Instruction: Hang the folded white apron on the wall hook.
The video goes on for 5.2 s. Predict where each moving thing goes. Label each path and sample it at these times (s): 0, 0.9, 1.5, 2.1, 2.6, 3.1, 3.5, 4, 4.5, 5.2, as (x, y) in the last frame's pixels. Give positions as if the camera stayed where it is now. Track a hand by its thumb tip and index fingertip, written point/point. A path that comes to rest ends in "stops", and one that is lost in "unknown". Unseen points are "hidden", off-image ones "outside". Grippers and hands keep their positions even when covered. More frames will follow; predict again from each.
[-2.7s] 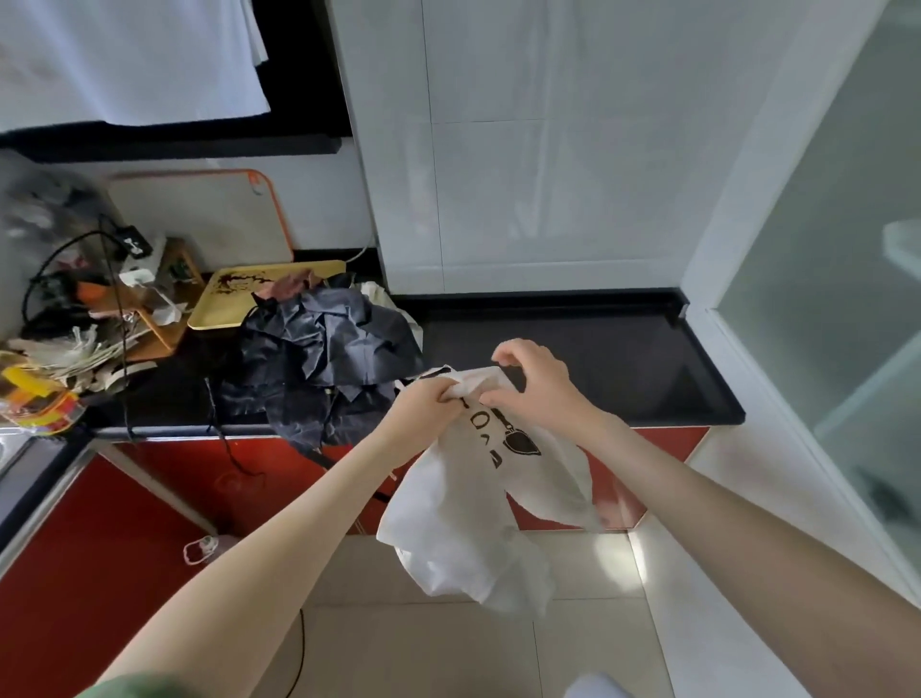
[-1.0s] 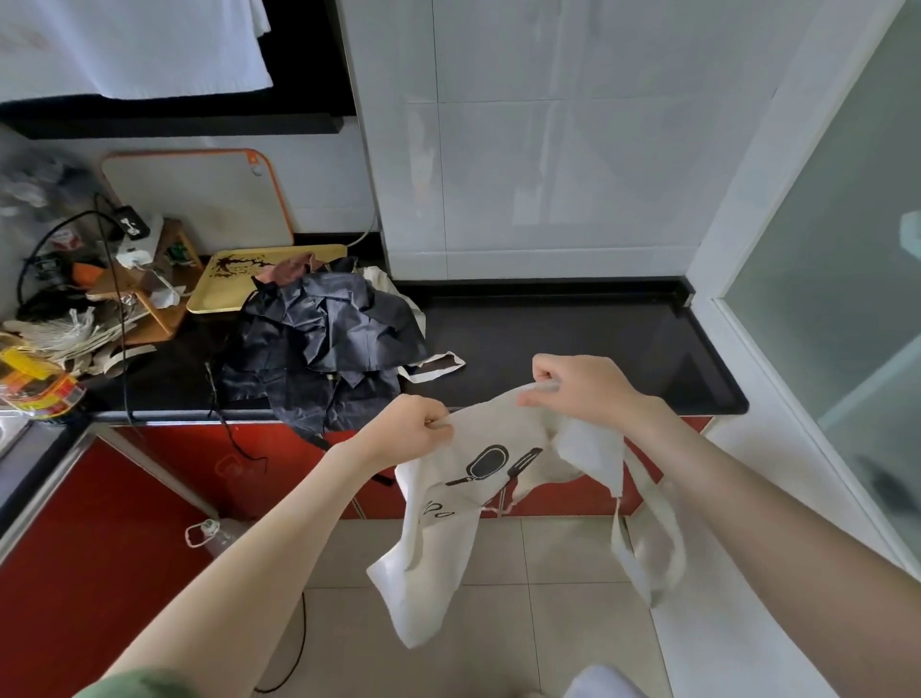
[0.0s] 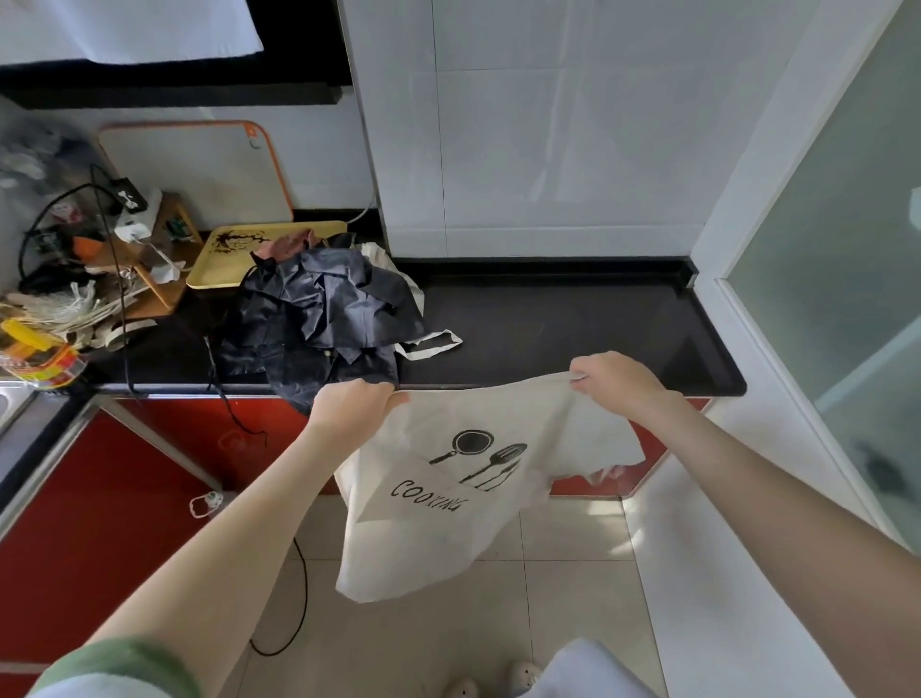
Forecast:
white apron with COOKING print: (460, 468) (457, 413) (423, 340) (504, 363) (468, 355) (462, 350) (500, 339) (526, 300) (480, 332) (478, 344)
left hand: (405, 389)/(374, 400) (383, 316)/(370, 342) (444, 246)/(452, 288) (500, 194)/(494, 202) (487, 158)/(466, 176) (421, 183)/(397, 210) (381, 244)/(384, 254) (386, 226)/(377, 258) (455, 299)/(463, 294) (456, 311)/(445, 296)
right hand: (577, 379)/(588, 387) (580, 314)/(577, 326) (463, 175)/(449, 182) (489, 178)/(475, 165) (478, 273)/(524, 262) (566, 312)/(570, 309) (600, 255)/(592, 257) (556, 225)/(551, 207) (499, 286)/(477, 255) (539, 313)/(546, 309)

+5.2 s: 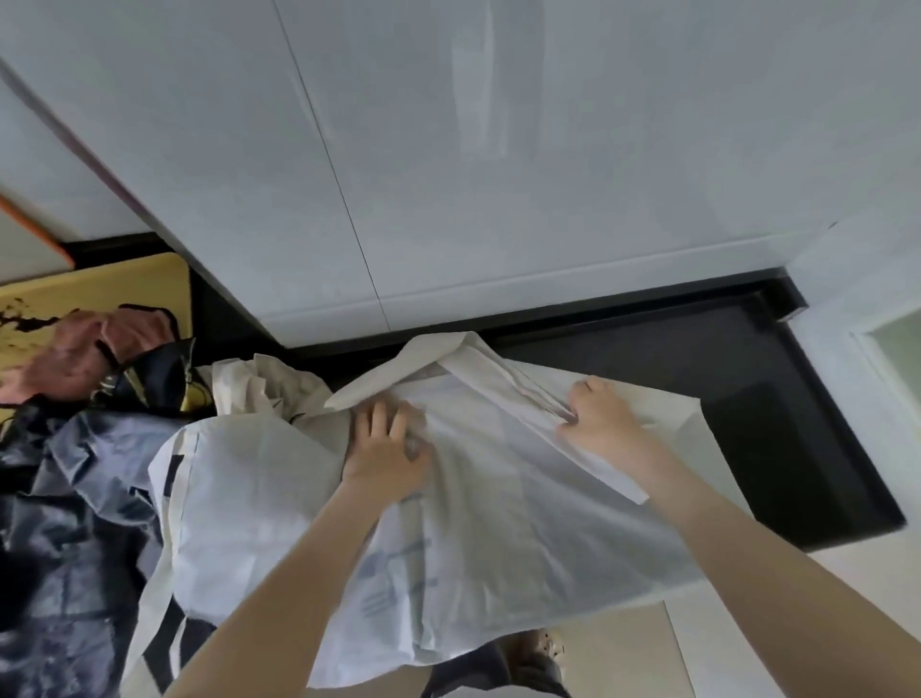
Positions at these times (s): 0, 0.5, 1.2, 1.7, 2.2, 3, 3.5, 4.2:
white apron with COOKING print: (475, 504) (474, 514) (497, 541) (483, 532) (483, 533) (472, 524) (476, 494) (491, 487)
left hand: (425, 442)/(399, 404) (428, 392)/(427, 373) (437, 452)/(426, 463) (497, 494)/(495, 455) (520, 467)/(500, 477) (402, 448)/(372, 448) (384, 400)/(382, 397) (490, 488)/(481, 439)
right hand: (565, 422)/(574, 412) (618, 447)/(616, 445) (643, 488)/(667, 508) (592, 499)/(589, 466) (620, 472)/(623, 453) (570, 427)/(573, 426) (531, 376)/(525, 341) (623, 450)/(629, 420)

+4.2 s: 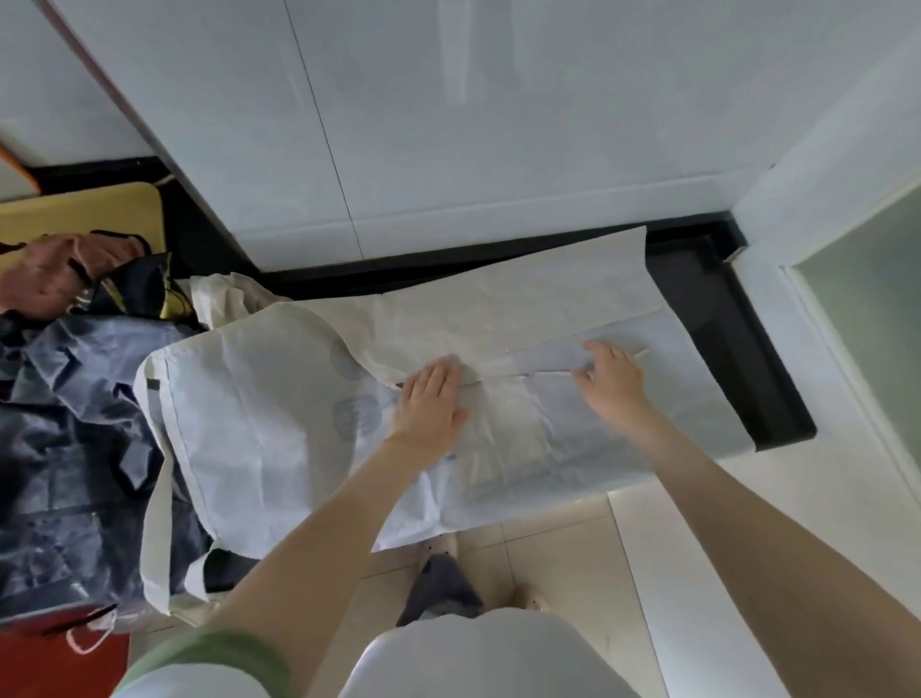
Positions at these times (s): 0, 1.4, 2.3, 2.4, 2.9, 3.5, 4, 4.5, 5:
white apron with COOKING print: (460, 403) (495, 459) (499, 451) (505, 451) (523, 445) (476, 403) (459, 405) (510, 392) (546, 379)
left hand: (459, 401)/(451, 359) (472, 561)/(485, 570) (469, 498)/(459, 474) (476, 498)/(469, 468) (439, 494)/(448, 485) (451, 445)/(363, 426) (386, 407)/(381, 399) (434, 388)/(434, 376) (477, 296)/(490, 324)
right hand: (581, 369)/(588, 344) (571, 525)/(568, 492) (708, 508)/(734, 505) (707, 519)/(711, 524) (689, 467)/(706, 473) (590, 376)/(601, 346) (427, 390)/(430, 387) (520, 374)/(514, 373) (478, 369)/(459, 330)

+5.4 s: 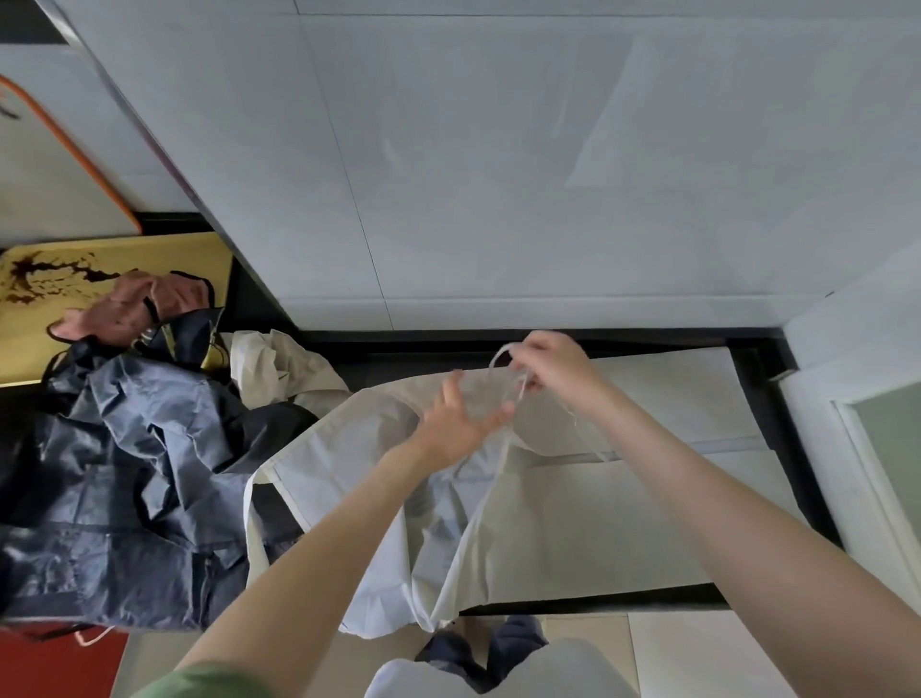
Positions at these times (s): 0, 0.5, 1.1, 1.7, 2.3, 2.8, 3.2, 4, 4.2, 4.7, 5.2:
white apron with COOKING print: (532, 482) (553, 481) (527, 490) (512, 507) (502, 514) (503, 514) (494, 519) (500, 500) (511, 497) (537, 497) (531, 509)
left hand: (520, 402)/(463, 371) (479, 447)/(468, 424) (375, 622)/(375, 650) (310, 561)/(317, 546) (275, 584)/(273, 580) (269, 587)/(271, 571) (252, 510)/(235, 545) (268, 487)/(257, 515) (248, 454)/(252, 478) (321, 472)/(282, 487) (301, 399)/(343, 403)
right hand: (513, 347)/(514, 362) (525, 432)/(519, 384) (459, 559)/(435, 565) (463, 551)/(441, 550) (424, 587)/(405, 574) (391, 576)/(392, 594) (425, 535)/(420, 485) (443, 544)/(435, 478) (464, 532)/(461, 471) (476, 507)/(472, 435) (347, 492)/(367, 461)

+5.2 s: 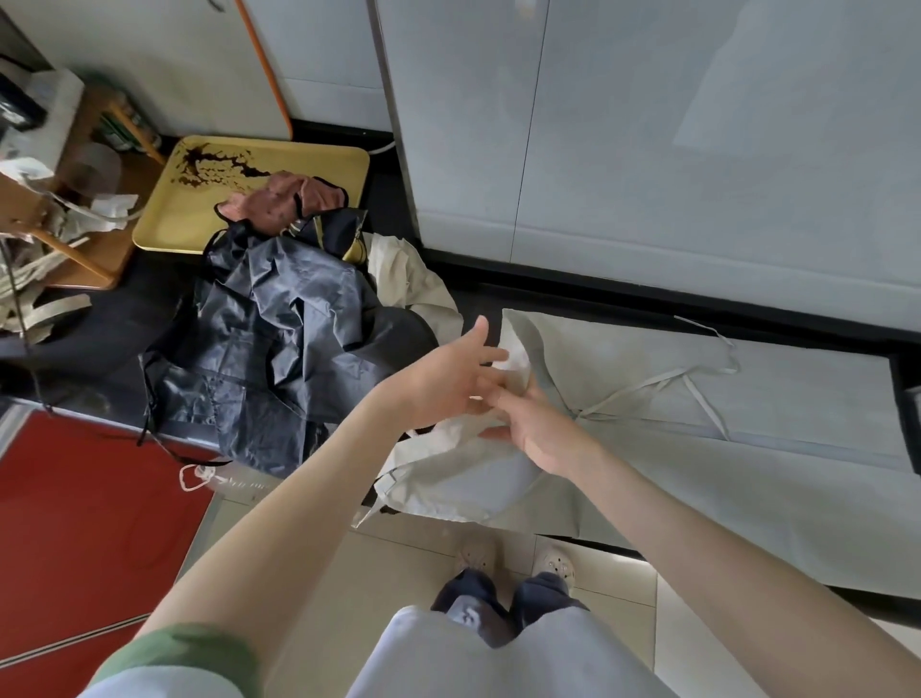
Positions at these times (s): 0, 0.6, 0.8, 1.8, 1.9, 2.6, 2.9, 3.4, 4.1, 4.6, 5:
white apron with COOKING print: (640, 439) (659, 447) (658, 452) (678, 444) (679, 447) (672, 441) (671, 436) (659, 439) (660, 428) (651, 421) (656, 436)
left hand: (444, 291)/(468, 311) (486, 403)/(454, 402) (503, 408)/(459, 378) (505, 326)/(506, 331) (512, 325)/(513, 328) (505, 362)/(503, 385) (504, 363)/(498, 373) (464, 360)/(468, 382) (488, 347)/(474, 374) (462, 369)/(457, 335) (508, 413)/(503, 368)
right hand: (469, 384)/(479, 369) (538, 366)/(574, 327) (588, 385)/(604, 318) (594, 387)/(618, 361) (535, 397)/(545, 384) (518, 361)/(502, 364) (509, 352)/(491, 358) (493, 415)/(495, 399) (497, 301)/(498, 321) (513, 343)/(517, 301) (577, 392)/(594, 364)

